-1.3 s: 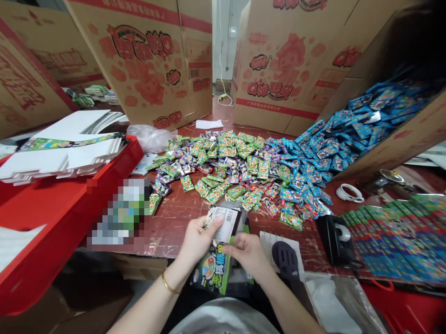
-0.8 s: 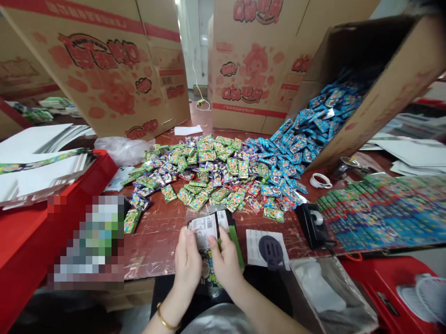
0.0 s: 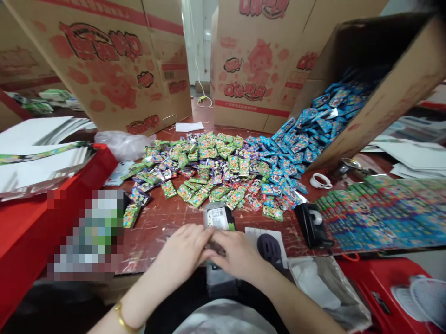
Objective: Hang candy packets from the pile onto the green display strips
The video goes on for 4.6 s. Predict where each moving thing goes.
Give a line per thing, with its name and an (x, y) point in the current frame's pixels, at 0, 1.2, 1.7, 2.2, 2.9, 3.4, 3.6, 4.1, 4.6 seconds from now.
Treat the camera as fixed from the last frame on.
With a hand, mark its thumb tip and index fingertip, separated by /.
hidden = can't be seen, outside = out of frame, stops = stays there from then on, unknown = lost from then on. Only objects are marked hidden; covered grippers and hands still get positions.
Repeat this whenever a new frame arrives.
green and black display sleeve: (215, 249) (179, 256) (182, 248) (185, 240) (162, 265) (175, 261) (177, 262) (188, 261) (190, 264)
green candy packet: hidden hidden hidden hidden (235, 199) (221, 213) (215, 222) (212, 222) hidden
left hand: (215, 249)/(216, 233) (175, 233)/(171, 243) (203, 176)/(200, 172) (183, 229)/(181, 228) (164, 239)/(168, 236) (181, 236)/(187, 235) (188, 236)/(196, 234) (195, 234)/(201, 236) unknown

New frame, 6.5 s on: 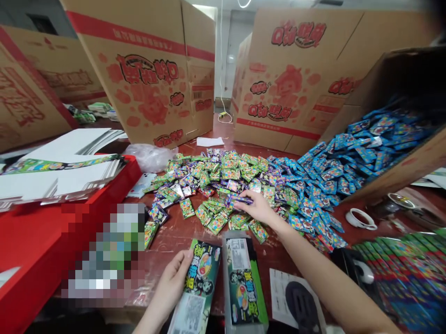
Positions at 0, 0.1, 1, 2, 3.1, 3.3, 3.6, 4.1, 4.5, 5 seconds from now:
green and black display sleeve: (197, 289) (200, 293) (210, 313) (210, 308) (224, 288) (213, 276) (211, 273) (207, 267) (223, 296) (221, 304)
purple candy packet: (239, 199) (234, 220) (239, 253) (225, 256) hidden hidden hidden hidden hidden hidden
blue candy packet: hidden hidden hidden hidden (309, 222) (309, 222) (309, 222) (297, 211) (278, 220) (246, 235)
left hand: (195, 251)/(199, 258) (201, 251)/(202, 261) (219, 269)/(218, 279) (219, 264)/(221, 271) (225, 249)/(222, 247) (211, 243)/(210, 244) unknown
right hand: (235, 207)/(234, 200) (236, 218)/(232, 204) (240, 250)/(239, 245) (228, 268)/(226, 247) (235, 261)/(237, 249) (262, 227)/(258, 225) (297, 232)/(293, 234) (291, 222)/(293, 195) (263, 231)/(263, 213) (246, 231)/(240, 223)

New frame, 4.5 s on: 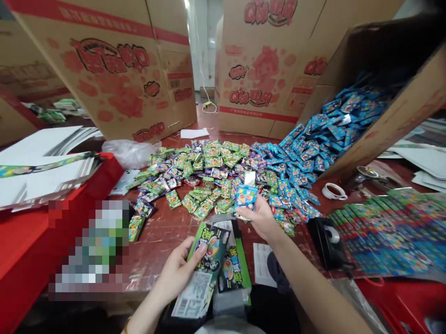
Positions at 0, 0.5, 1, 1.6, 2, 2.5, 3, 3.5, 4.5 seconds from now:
green and black display sleeve: (202, 271) (200, 278) (212, 290) (202, 321) (212, 319) (196, 321) (202, 325) (215, 319) (222, 326)
blue candy packet: (246, 198) (218, 214) (209, 232) (191, 255) (211, 253) (190, 259) hidden hidden hidden
left hand: (208, 248)/(212, 244) (204, 253)/(206, 258) (207, 258)/(214, 259) (193, 287)/(203, 285) (206, 286)/(216, 285) (180, 284)/(171, 259) (194, 277)/(190, 270) (211, 264)/(207, 260) (227, 271)/(220, 268)
right hand: (236, 210)/(238, 194) (219, 212)/(217, 207) (215, 227)/(211, 220) (193, 262)/(182, 243) (196, 265)/(202, 254) (195, 268)/(195, 255) (210, 264)/(210, 260) (217, 261)/(218, 257) (232, 269)/(229, 268)

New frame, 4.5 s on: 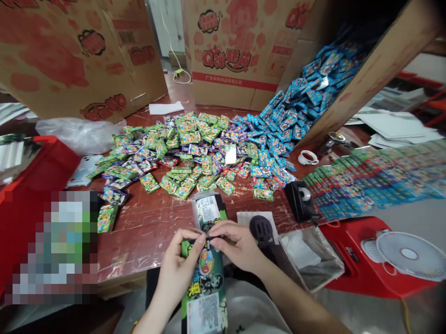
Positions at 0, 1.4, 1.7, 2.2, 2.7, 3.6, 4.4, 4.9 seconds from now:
green and black display sleeve: (203, 290) (248, 263) (249, 261) (243, 252) (224, 219) (208, 295) (208, 297) (210, 292)
left hand: (207, 243)/(200, 241) (251, 222)/(247, 219) (250, 217)/(245, 216) (253, 215)/(243, 203) (203, 193)/(189, 182) (202, 255)/(191, 244) (199, 244)/(201, 239) (215, 245)/(206, 241)
right hand: (211, 240)/(209, 240) (254, 210)/(254, 197) (259, 204)/(264, 192) (249, 202)/(255, 185) (238, 224)/(239, 196) (219, 238)/(229, 220) (216, 236)/(225, 210) (218, 230)/(219, 225)

